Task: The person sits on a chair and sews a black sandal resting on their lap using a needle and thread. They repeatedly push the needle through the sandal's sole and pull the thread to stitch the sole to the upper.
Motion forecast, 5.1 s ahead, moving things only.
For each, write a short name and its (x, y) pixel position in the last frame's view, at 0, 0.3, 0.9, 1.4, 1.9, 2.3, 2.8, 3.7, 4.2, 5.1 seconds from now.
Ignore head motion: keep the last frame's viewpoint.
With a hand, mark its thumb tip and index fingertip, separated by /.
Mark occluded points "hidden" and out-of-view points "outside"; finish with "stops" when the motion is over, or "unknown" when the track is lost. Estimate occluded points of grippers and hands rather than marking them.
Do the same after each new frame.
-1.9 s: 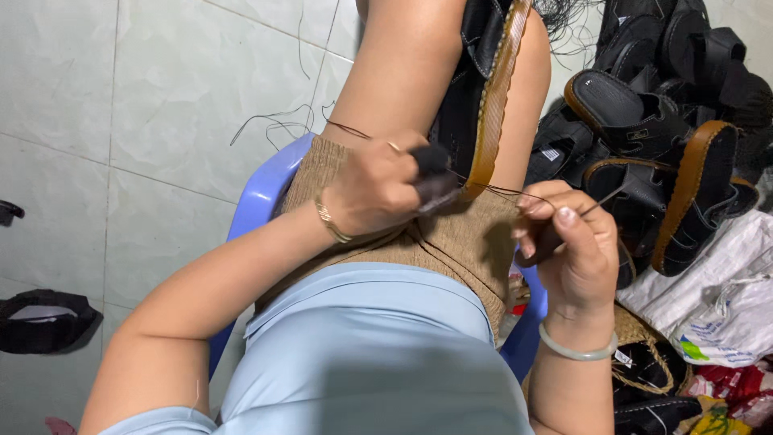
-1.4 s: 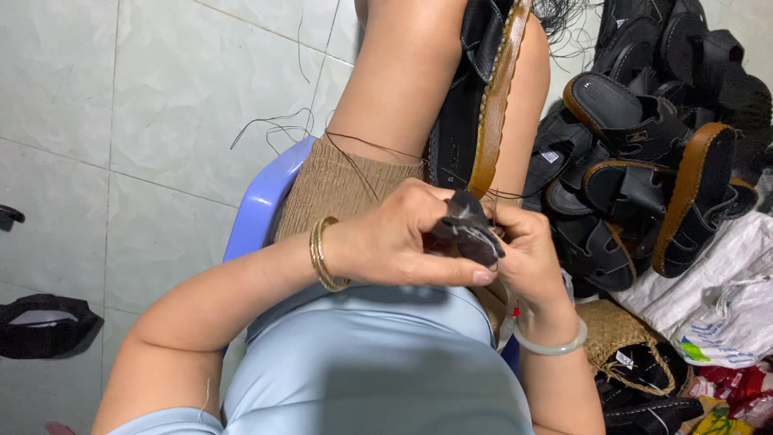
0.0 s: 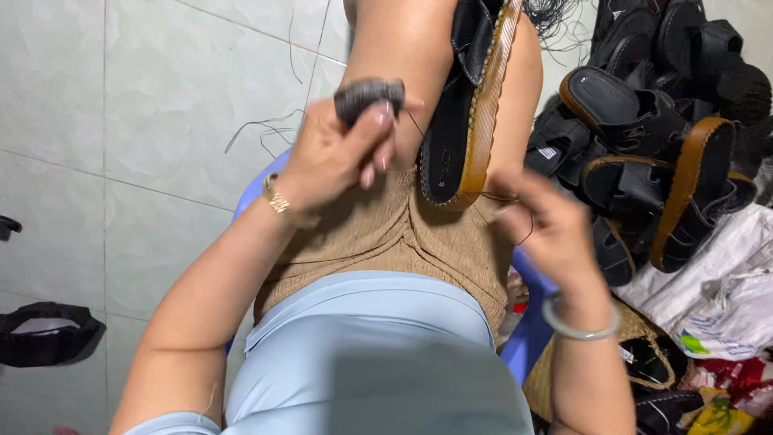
black sandal with tan sole: (472, 97) (472, 97) (472, 97) (471, 107) (493, 116) (491, 110) (475, 109) (491, 114) stops
stitching awl needle: hidden (634, 195) (537, 300) (483, 173) (539, 193) (473, 223) (473, 204) (476, 212) stops
black sewing thread: (413, 123) (385, 121) (386, 187) (352, 185) (372, 184) (330, 174) stops
left hand: (390, 103)/(398, 150) outside (451, 267)/(428, 254) (73, 88)/(67, 80) (312, 198)/(295, 194) (447, 261)/(438, 185) (442, 227)/(427, 168) (443, 230)/(437, 178) (443, 231)/(439, 174) (442, 231)/(440, 173)
right hand: (502, 206)/(500, 180) (629, 202)/(602, 238) (554, 276)/(532, 287) (445, 167)/(502, 87) (519, 194)/(536, 153) (509, 258)/(483, 219) (507, 242)/(482, 202) (517, 253)/(485, 209) (515, 256)/(484, 210) (511, 257)/(484, 210)

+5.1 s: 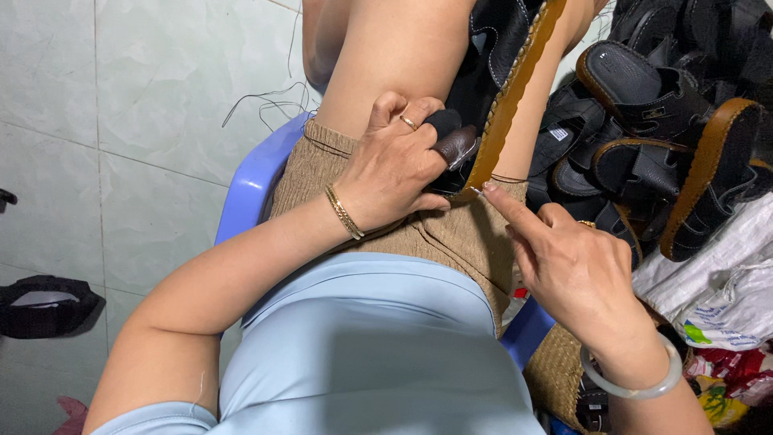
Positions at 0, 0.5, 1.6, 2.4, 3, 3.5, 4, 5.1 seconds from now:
stitching awl needle: (481, 192) (479, 192) (485, 195) (485, 191) (509, 207) (532, 222) (500, 247) hidden
black sewing thread: (329, 146) (329, 146) (325, 149) (338, 144) (506, 182) (411, 127) (389, 105) (346, 104)
left hand: (445, 211)/(445, 147) (442, 209)/(444, 147) (443, 180)/(415, 192) (439, 213)/(446, 167) (452, 193)/(433, 162) (359, 127)/(338, 144) (457, 217)/(448, 222) outside
right hand: (517, 240)/(490, 188) (512, 238)/(490, 188) (501, 212)/(492, 176) (520, 240)/(488, 185) (584, 287)/(568, 231) (498, 222)/(525, 192) (505, 211)/(481, 187) (520, 215)/(531, 243)

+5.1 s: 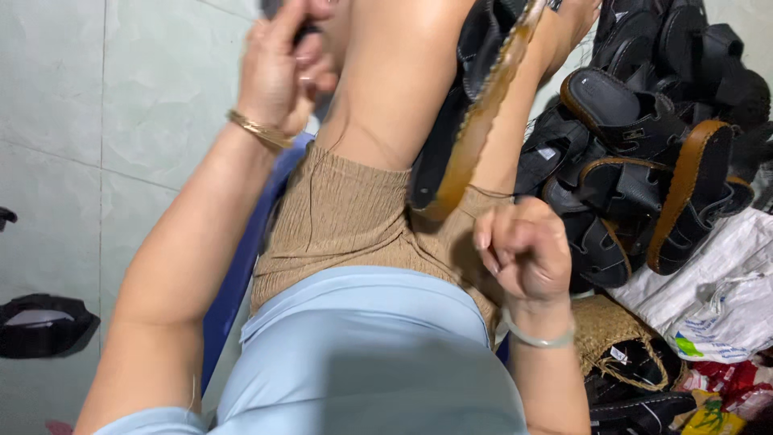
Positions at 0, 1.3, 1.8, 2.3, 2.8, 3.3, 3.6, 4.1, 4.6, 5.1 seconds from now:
black sandal with tan sole: (473, 103) (492, 103) (491, 108) (490, 108) (487, 104) (480, 118) (480, 118) (479, 121) (482, 116) (479, 114)
stitching awl needle: hidden (478, 198) (475, 201) (474, 199) (466, 196) (456, 213) (467, 214) (463, 212) (498, 241) (533, 270)
black sewing thread: (344, 127) (428, 81) (428, 81) (428, 81) (428, 90) (353, 204) (309, 180) (325, 180) (496, 196) (380, 136)
left hand: outside/(325, 17) (452, 214)/(430, 162) (447, 227)/(429, 165) (446, 228)/(425, 172) (448, 223)/(428, 174) (177, 171)/(134, 147) (406, 200)/(393, 207) (425, 206)/(415, 187) (452, 216)/(418, 195) (315, 76)/(271, 98)
right hand: (508, 229)/(519, 256) (515, 240)/(489, 193) (515, 239)/(486, 195) (508, 236)/(486, 195) (479, 227)/(476, 208) (475, 238)/(467, 226) (479, 235)/(470, 204) (473, 225)/(461, 194) (617, 305)/(557, 233) (549, 264)/(526, 254)

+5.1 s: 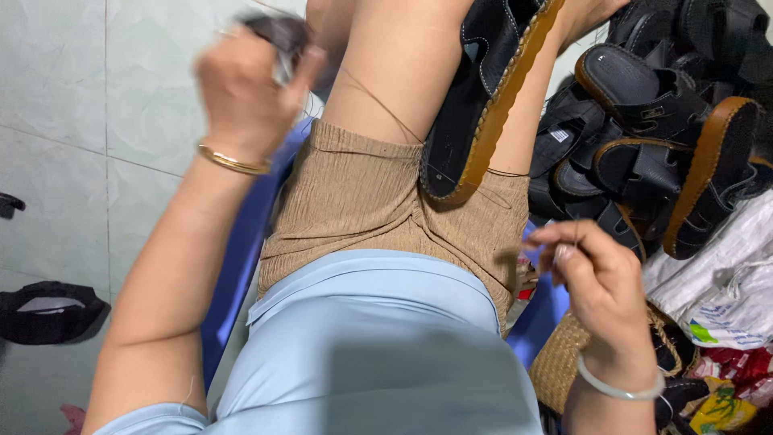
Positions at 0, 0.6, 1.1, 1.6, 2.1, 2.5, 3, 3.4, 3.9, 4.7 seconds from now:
black sandal with tan sole: (486, 93) (486, 93) (486, 93) (486, 93) (486, 93) (486, 93) (501, 80) (504, 81) (505, 71) (494, 83)
stitching awl needle: (546, 251) (504, 223) (519, 216) (533, 209) (603, 204) (494, 173) (479, 178) (481, 176) (473, 171) (480, 180)
black sewing thread: (386, 111) (386, 108) (518, 176) (385, 88) (387, 136) (369, 129) (344, 112) (344, 112) (344, 112) (333, 135)
left hand: (319, 48)/(273, 72) (471, 215)/(459, 214) (404, 197)/(377, 180) outside/(327, 20) outside/(352, 8) (205, 31)/(202, 34) (451, 215)/(426, 150) (449, 209)/(443, 140) (454, 197)/(436, 148) (447, 221)/(447, 218)
right hand: (563, 245)/(539, 235) (517, 195)/(503, 197) (666, 184)/(703, 155) (500, 199)/(500, 197) (574, 195)/(555, 212) (516, 214)/(503, 176) (517, 218)/(492, 174) (526, 225)/(493, 171) (492, 195)/(479, 182) (502, 201)/(481, 166)

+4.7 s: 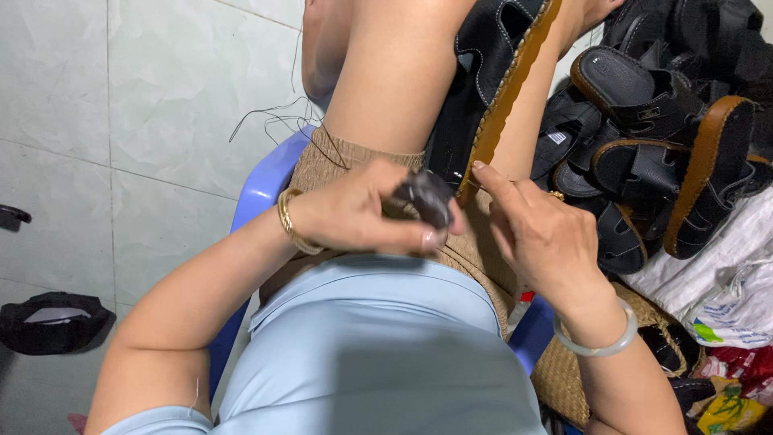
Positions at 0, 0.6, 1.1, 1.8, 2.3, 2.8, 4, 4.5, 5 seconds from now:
black sandal with tan sole: (488, 93) (488, 95) (489, 94) (488, 92) (488, 92) (488, 92) (488, 92) (498, 84) (501, 84)
stitching awl needle: (477, 187) (476, 185) (492, 198) (517, 217) (499, 207) (601, 175) (490, 173) (480, 175) (483, 175)
black sewing thread: (332, 147) (331, 161) (500, 183) (384, 121) (381, 118) (510, 177) (359, 127) (342, 121) (342, 121)
left hand: (444, 230)/(444, 227) (464, 229)/(449, 136) (453, 208)/(417, 179) (312, 56)/(257, 50) (486, 260)/(446, 253) (384, 199)/(418, 198) (160, 47)/(150, 50) (449, 219)/(437, 141) (459, 207)/(429, 146)
right hand: (500, 208)/(477, 174) (512, 215)/(481, 169) (540, 271)/(522, 216) (490, 198)/(490, 205) (496, 229)/(455, 207) (566, 170)/(565, 148) (523, 215)/(504, 173) (524, 212)/(494, 171) (534, 219)/(495, 168)

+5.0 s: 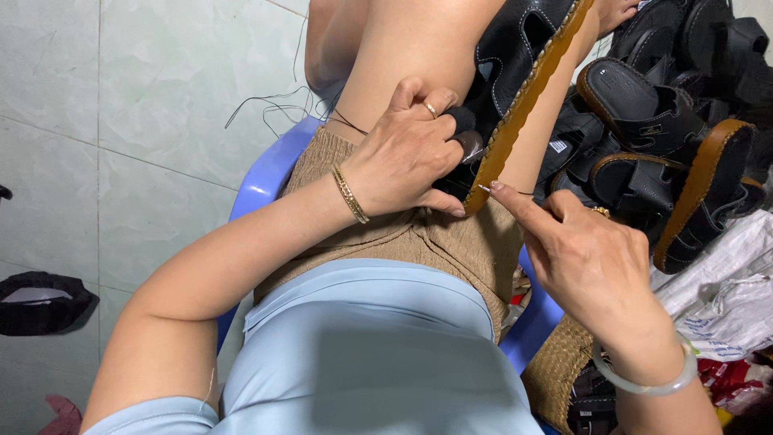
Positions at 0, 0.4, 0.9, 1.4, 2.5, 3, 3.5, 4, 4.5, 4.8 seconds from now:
black sandal with tan sole: (513, 99) (513, 102) (512, 102) (513, 93) (503, 111) (502, 102) (501, 109) (511, 105) (508, 110) (505, 110)
stitching awl needle: (488, 190) (488, 190) (489, 190) (471, 186) (477, 190) (528, 221) (577, 251) (528, 189) (539, 177) (531, 211)
black sewing thread: (348, 123) (348, 123) (348, 123) (348, 123) (348, 140) (508, 196) (422, 120) (401, 91) stops
left hand: (461, 219)/(435, 156) (464, 224)/(440, 151) (463, 222)/(441, 150) (446, 219)/(444, 154) (449, 196)/(472, 148) (465, 217)/(439, 168) (400, 87)/(357, 94) (486, 197)/(439, 172) (486, 189)/(444, 176) (455, 192)/(421, 190)
right hand: (536, 237)/(501, 184) (539, 237)/(502, 187) (535, 234)/(502, 187) (507, 221)/(481, 185) (495, 214)/(483, 178) (605, 274)/(574, 223) (564, 251)/(539, 235) (521, 171)/(508, 186) (527, 161)/(520, 182) (515, 198)/(494, 195)

